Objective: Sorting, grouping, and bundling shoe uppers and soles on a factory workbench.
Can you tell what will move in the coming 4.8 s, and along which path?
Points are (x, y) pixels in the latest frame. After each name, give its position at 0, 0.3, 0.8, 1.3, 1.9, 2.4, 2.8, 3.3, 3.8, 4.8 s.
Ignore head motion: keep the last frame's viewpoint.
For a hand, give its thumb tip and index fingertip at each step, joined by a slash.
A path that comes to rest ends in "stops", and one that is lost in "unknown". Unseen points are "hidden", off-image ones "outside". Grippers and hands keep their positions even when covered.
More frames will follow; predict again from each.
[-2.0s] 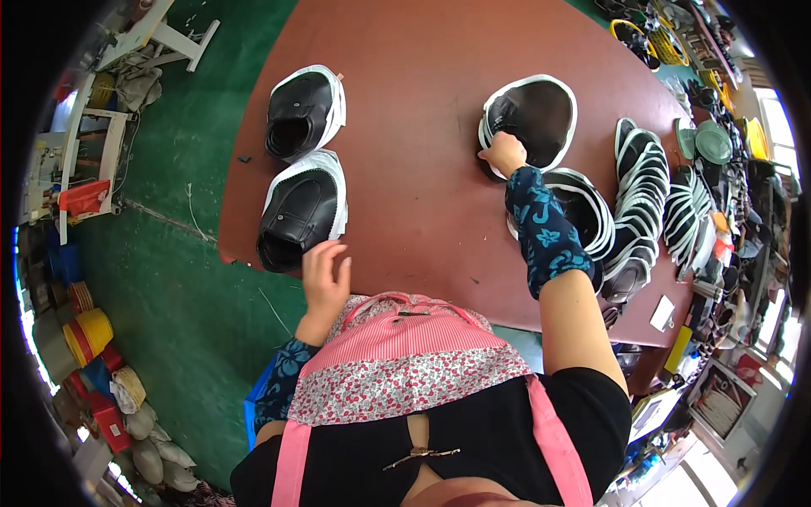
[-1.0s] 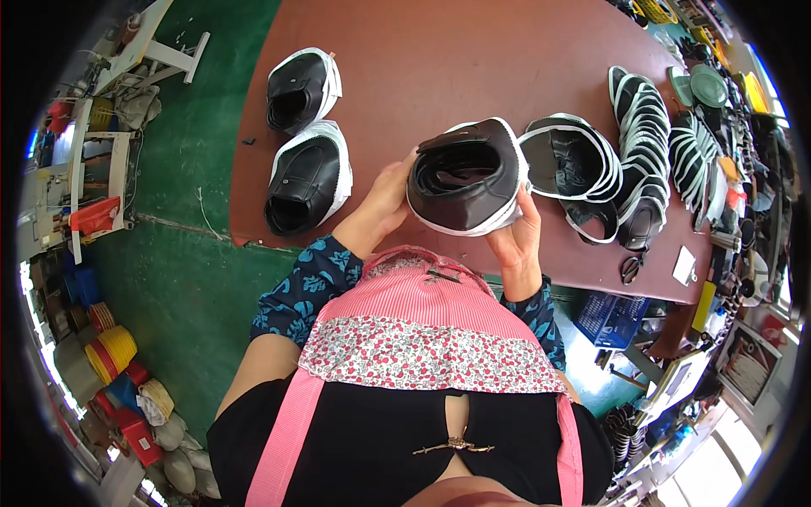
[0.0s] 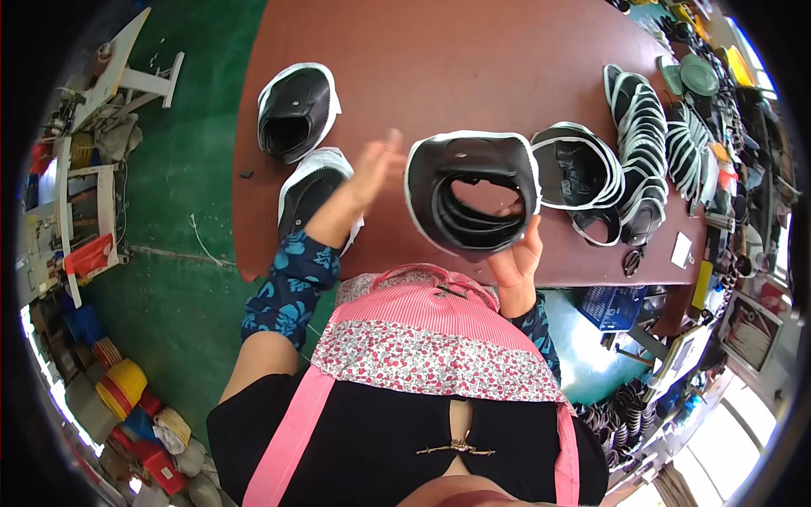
nested stack of black shoe uppers: (471, 190) (490, 196) (502, 212) (478, 207) (489, 226) (470, 219) (487, 207) (484, 207) (497, 200) (463, 198)
black shoe upper with white trim: hidden hidden (439, 185) (313, 226) (319, 224) (319, 224) (319, 224) (319, 224) (319, 224) hidden
black shoe upper with white trim: hidden hidden hidden hidden hidden hidden (326, 120) (293, 115) stops
left hand: (393, 138)/(404, 141) (424, 164)/(436, 163) (431, 235)/(417, 226) (342, 248)/(328, 236) (443, 228)/(456, 211) (418, 228)/(411, 225) (346, 166)/(340, 160) (430, 180)/(458, 186) (476, 223)/(461, 204) (444, 287)/(433, 271)
right hand: (538, 218)/(517, 201) (552, 210)/(533, 185) (516, 218)/(514, 201) (527, 257)/(510, 222) (560, 253)/(543, 256) (490, 236)/(482, 216) (489, 212)/(474, 205) (561, 221)/(535, 235) (543, 194)/(508, 179) (530, 223)/(508, 203)

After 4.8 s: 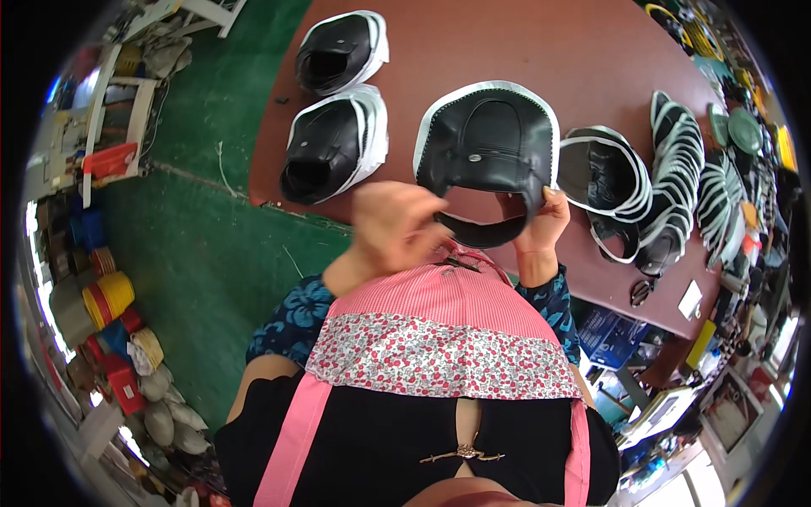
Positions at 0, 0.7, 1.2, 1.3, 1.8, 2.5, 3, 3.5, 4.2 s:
nested stack of black shoe uppers: (487, 158) (325, 138) (327, 138) (325, 144) stops
nested stack of black shoe uppers: (604, 174) (606, 174) (624, 138) (601, 131) (507, 180) (582, 191) (567, 195) (600, 222) (567, 213)
black shoe upper with white trim: hidden hidden hidden hidden hidden (505, 103) (476, 78) (476, 78) hidden
black shoe upper with white trim: hidden hidden hidden hidden hidden hidden hidden (542, 150) (486, 89)
left hand: (440, 221)/(432, 196) (325, 193)/(320, 176) (369, 187)/(354, 168) (400, 178)/(394, 161) (467, 141)/(473, 139) (480, 144)/(479, 128) (543, 172)/(530, 150) (516, 192)/(511, 180) (553, 170)/(559, 170)
right hand: (547, 188)/(529, 161) (613, 208)/(619, 189) (617, 161)/(621, 163) (619, 155)/(617, 149) (569, 195)/(548, 176) (563, 228)/(563, 195) (606, 246)/(595, 236) (580, 209)/(572, 195) (615, 253)/(595, 254)

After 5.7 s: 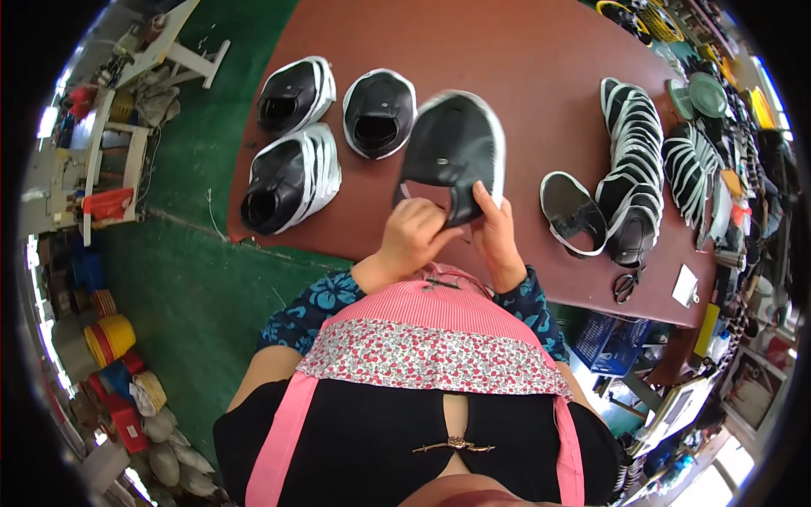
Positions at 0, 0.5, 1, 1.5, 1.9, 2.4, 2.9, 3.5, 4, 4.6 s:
nested stack of black shoe uppers: (452, 155) (397, 95) (404, 106) (404, 106) (404, 106) hidden hidden hidden hidden hidden
black shoe upper with white trim: (573, 213) (581, 210) (596, 186) (620, 203) (559, 191) (376, 93) (364, 95) stops
nested stack of black shoe uppers: hidden hidden (636, 223) (636, 223) (636, 223) (636, 223) (636, 223) (629, 212) (634, 220) (556, 230)
left hand: (458, 228)/(443, 215) (405, 134)/(401, 110) (559, 181)/(568, 183) (578, 201)/(580, 200) (559, 224)/(556, 220) (392, 112)/(385, 95) (571, 202)/(575, 195) (630, 263)/(619, 239) (644, 267)/(637, 245) (553, 280)/(548, 272)
right hand: (484, 184)/(470, 180) (564, 242)/(571, 227) (620, 222)/(608, 211) (647, 225)/(639, 205) (620, 222)/(610, 212) (585, 247)/(581, 242) (648, 262)/(651, 259) (673, 206)/(674, 199) (641, 227)/(633, 221) (579, 267)/(569, 270)

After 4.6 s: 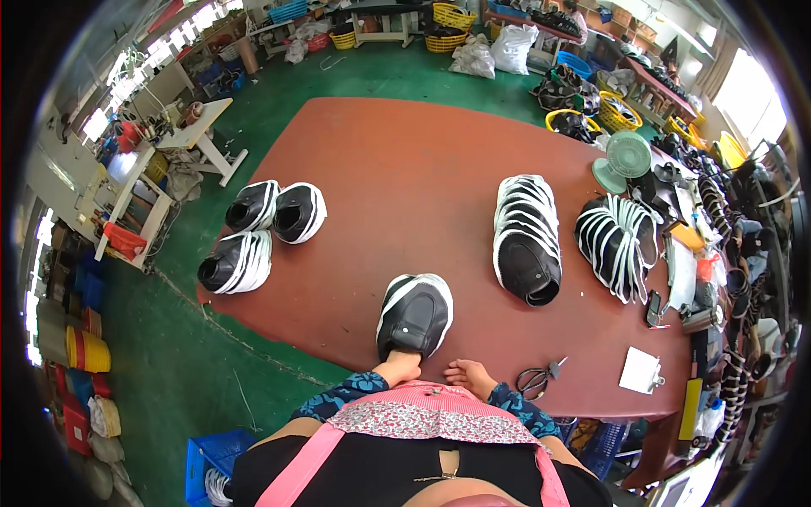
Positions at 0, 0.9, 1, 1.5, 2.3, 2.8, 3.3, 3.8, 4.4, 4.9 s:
nested stack of black shoe uppers: (414, 317) (381, 313) (375, 308) (396, 310) (399, 313) (399, 312) (399, 309) (399, 297) hidden hidden
black shoe upper with white trim: hidden hidden hidden hidden hidden hidden hidden hidden (402, 299) (396, 280)
left hand: (414, 365)/(414, 360) (369, 340)/(378, 347) (368, 343)/(377, 350) (385, 357)/(390, 360) (389, 357)/(393, 359) (384, 355)/(390, 359) (394, 356)/(389, 354) (395, 340)/(394, 336) (368, 275)/(379, 275) (346, 244)/(362, 245)
right hand: (458, 360)/(449, 364) (444, 361)/(435, 372) (450, 359)/(435, 372) (456, 358)/(437, 373) (454, 362)/(437, 375) (452, 363)/(436, 374) (448, 361)/(434, 371) (407, 324)/(425, 326) (400, 325)/(432, 293) (432, 301)/(427, 292)

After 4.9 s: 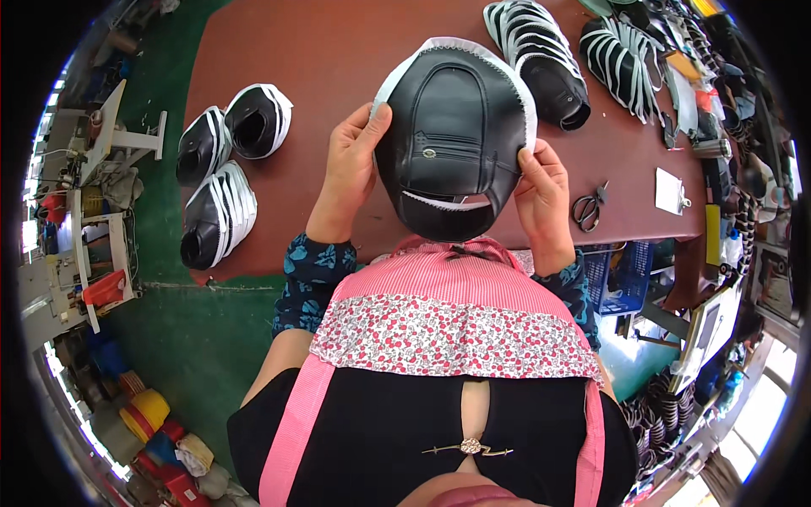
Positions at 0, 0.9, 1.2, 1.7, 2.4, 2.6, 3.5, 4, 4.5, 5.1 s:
nested stack of black shoe uppers: hidden (439, 120) (439, 120) (439, 120) (457, 156) (449, 160) (455, 156) (445, 155) (436, 158) (429, 159)
black shoe upper with white trim: (452, 137) (470, 167) (412, 138) (352, 110) (328, 162) stops
left hand: (388, 108)/(406, 103) (444, 160)/(439, 143) (366, 110)/(396, 105) (350, 131)/(352, 118) (428, 159)/(420, 162) (425, 165)/(396, 152) (452, 180)/(463, 194) (436, 172)/(450, 191) (444, 207)/(434, 194) (438, 155)/(428, 147)
right hand: (527, 152)/(517, 142) (512, 150)/(491, 138) (496, 153)/(482, 143) (458, 156)/(464, 168) (470, 195)/(480, 206) (508, 186)/(513, 191) (468, 180)/(475, 186) (484, 197)/(490, 204) (468, 171)/(470, 176) (506, 120)/(467, 114)

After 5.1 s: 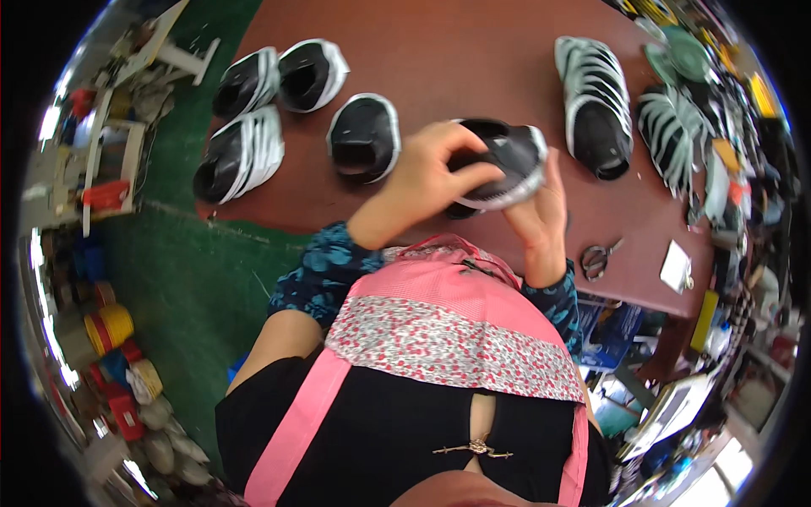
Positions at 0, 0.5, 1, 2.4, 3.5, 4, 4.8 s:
black shoe upper with white trim: (494, 162) (362, 135) (369, 134) (369, 134) (369, 134) (369, 134) hidden
black shoe upper with white trim: hidden (558, 175) (499, 165) (473, 152) (459, 199) (467, 185) (372, 141)
left hand: (488, 164)/(481, 153) (365, 179)/(364, 171) (454, 143)/(477, 143) (464, 207)/(472, 153) (457, 237)/(464, 189) (468, 230)/(474, 176) (343, 169)/(355, 152)
right hand: (557, 152)/(523, 134) (585, 212)/(572, 193) (558, 198)/(555, 184) (497, 174)/(514, 153) (533, 189)/(544, 176) (471, 210)/(490, 216) (505, 192)/(534, 179)

